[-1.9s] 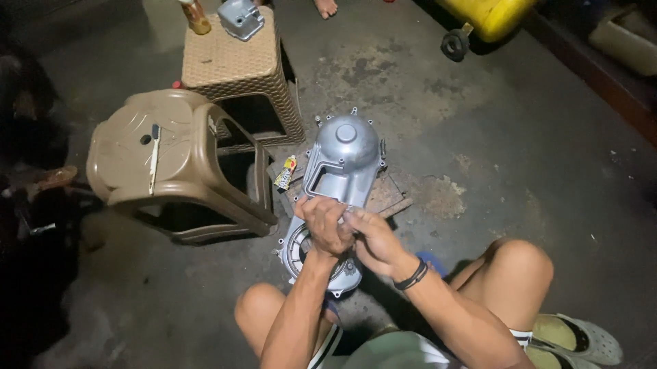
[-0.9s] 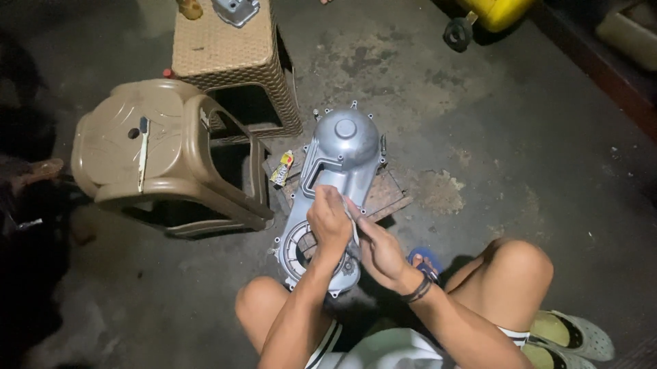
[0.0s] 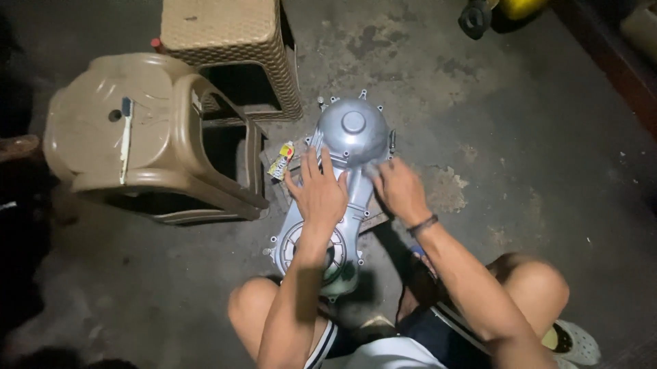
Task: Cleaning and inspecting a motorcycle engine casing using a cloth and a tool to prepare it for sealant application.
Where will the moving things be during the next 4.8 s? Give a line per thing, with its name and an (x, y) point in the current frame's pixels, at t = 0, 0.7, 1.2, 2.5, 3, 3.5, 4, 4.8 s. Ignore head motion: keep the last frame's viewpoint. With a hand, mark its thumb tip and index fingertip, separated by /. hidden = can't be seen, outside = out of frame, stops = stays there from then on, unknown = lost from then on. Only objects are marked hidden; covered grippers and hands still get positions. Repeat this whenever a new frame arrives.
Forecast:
grey cleaning cloth: (374, 170) (382, 165) (368, 167) (369, 166) (377, 162) (368, 150) (372, 144) (375, 151)
left hand: (344, 172)/(324, 150) (336, 176)/(326, 150) (333, 178)/(327, 149) (334, 177)/(327, 148) (335, 181)/(326, 149) stops
right hand: (374, 176)/(379, 169) (382, 168)/(387, 166) (370, 172)/(380, 170) (370, 176)/(368, 164) (378, 167)/(380, 162) (367, 153)/(370, 146) (373, 148)/(378, 142) (370, 155)/(378, 150)

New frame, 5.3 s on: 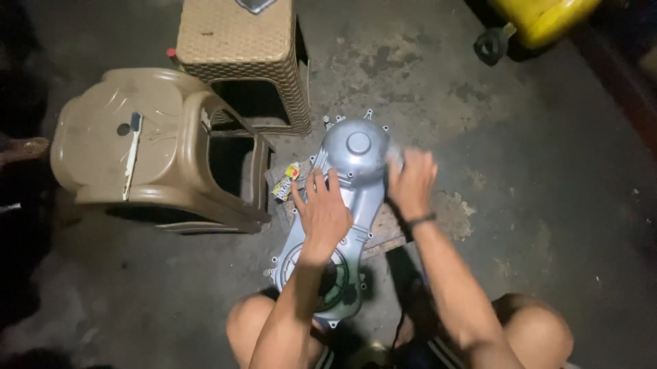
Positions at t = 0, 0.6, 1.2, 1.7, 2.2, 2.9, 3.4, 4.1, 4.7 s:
grey cleaning cloth: (394, 157) (374, 163) (386, 133) (389, 141) (391, 148) (394, 147) (395, 138) (399, 164) (390, 182)
right hand: (391, 157)/(398, 156) (372, 165)/(380, 162) (384, 137)/(393, 138) (387, 141)/(394, 143) (388, 150)/(394, 151) (391, 150)/(400, 147) (392, 139)/(399, 140) (395, 165)/(403, 168) (387, 184)/(395, 183)

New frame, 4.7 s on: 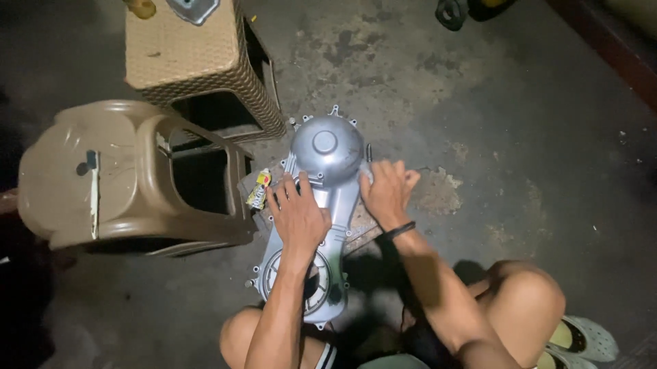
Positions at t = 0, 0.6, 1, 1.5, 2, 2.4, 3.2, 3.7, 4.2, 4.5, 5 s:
grey cleaning cloth: (365, 172) (366, 167) (364, 174) (374, 161) (361, 177) (355, 180) (363, 150) (340, 170) (348, 182) (368, 164) (389, 198)
left hand: (319, 209)/(300, 174) (322, 207)/(301, 173) (322, 207)/(302, 175) (324, 209)/(304, 176) (321, 209)/(302, 174) (321, 208)/(302, 171) (321, 209)/(303, 173) (322, 210)/(305, 174) (323, 209)/(305, 173) (324, 207)/(307, 172) (371, 204)/(362, 186)
right hand: (363, 174)/(370, 173) (370, 179)/(371, 171) (368, 181)/(369, 182) (375, 167)/(384, 164) (357, 181)/(365, 177) (352, 182)/(360, 187) (360, 151)/(367, 149) (342, 176)/(350, 174) (345, 183)/(351, 183) (369, 165)/(375, 167) (398, 188)/(390, 171)

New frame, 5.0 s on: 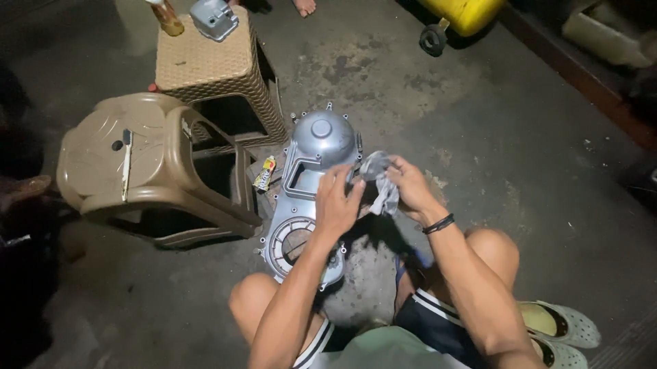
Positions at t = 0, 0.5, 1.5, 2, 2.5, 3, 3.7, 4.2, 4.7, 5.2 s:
grey cleaning cloth: (379, 179) (368, 193) (399, 190) (371, 150) (358, 144) (392, 164) (396, 183) (400, 186) (395, 163) (388, 176)
left hand: (363, 180)/(355, 167) (333, 177)/(335, 179) (345, 206)/(326, 188) (268, 266)/(249, 266) (275, 278)/(271, 269) (234, 233)/(231, 227) (229, 229)/(227, 218) (230, 223)/(227, 213) (401, 230)/(357, 187) (357, 229)/(338, 212)
right hand: (387, 173)/(380, 160) (397, 198)/(396, 195) (411, 160)/(415, 154) (350, 106)/(358, 106) (343, 119)/(351, 130) (388, 155)/(388, 152) (389, 172)/(391, 166) (387, 173)/(393, 168) (395, 156)/(384, 153) (436, 146)/(426, 141)

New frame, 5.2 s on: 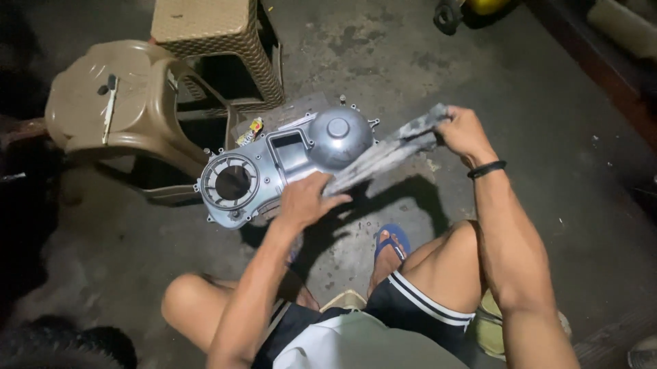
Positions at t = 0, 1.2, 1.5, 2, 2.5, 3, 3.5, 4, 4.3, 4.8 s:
grey cleaning cloth: (386, 152) (370, 166) (372, 164) (370, 164) (370, 162) (368, 165) (372, 161) (371, 161) (374, 158) (375, 156)
left hand: (346, 200)/(330, 182) (336, 177)/(329, 181) (338, 178)/(330, 183) (341, 181)/(335, 184) (337, 180)/(332, 184) (338, 183)/(333, 186) (340, 182)/(335, 183) (335, 182)/(330, 185) (343, 176)/(338, 180) (345, 177)/(340, 180)
right hand: (441, 127)/(432, 120) (391, 174)/(406, 158) (398, 158)/(411, 151) (394, 150)/(408, 153) (394, 150)/(408, 152) (393, 155)/(409, 158) (397, 152)/(411, 156) (393, 151)/(408, 156) (398, 147)/(414, 154) (398, 148)/(411, 153)

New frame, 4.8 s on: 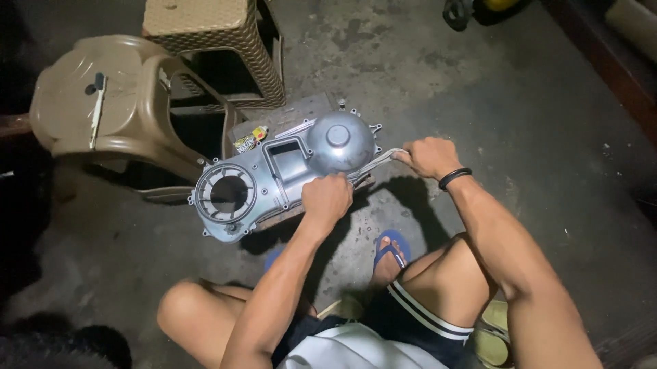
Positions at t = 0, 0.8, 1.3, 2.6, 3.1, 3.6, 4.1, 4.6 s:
grey cleaning cloth: (374, 163) (364, 166) (362, 165) (374, 165) (366, 166) (364, 165) (351, 168) (359, 167)
left hand: (342, 185)/(337, 188) (331, 188)/(324, 194) (329, 188)/(324, 193) (338, 185)/(331, 190) (332, 189)/(328, 193) (332, 190)/(326, 195) (314, 185)/(309, 190) (335, 189)/(319, 184)
right hand: (398, 154)/(412, 159) (393, 154)/(405, 154) (392, 152)/(400, 154) (406, 150)/(417, 154) (397, 149)/(407, 154) (389, 148)/(409, 157) (389, 152)/(404, 159) (394, 151)/(400, 148)

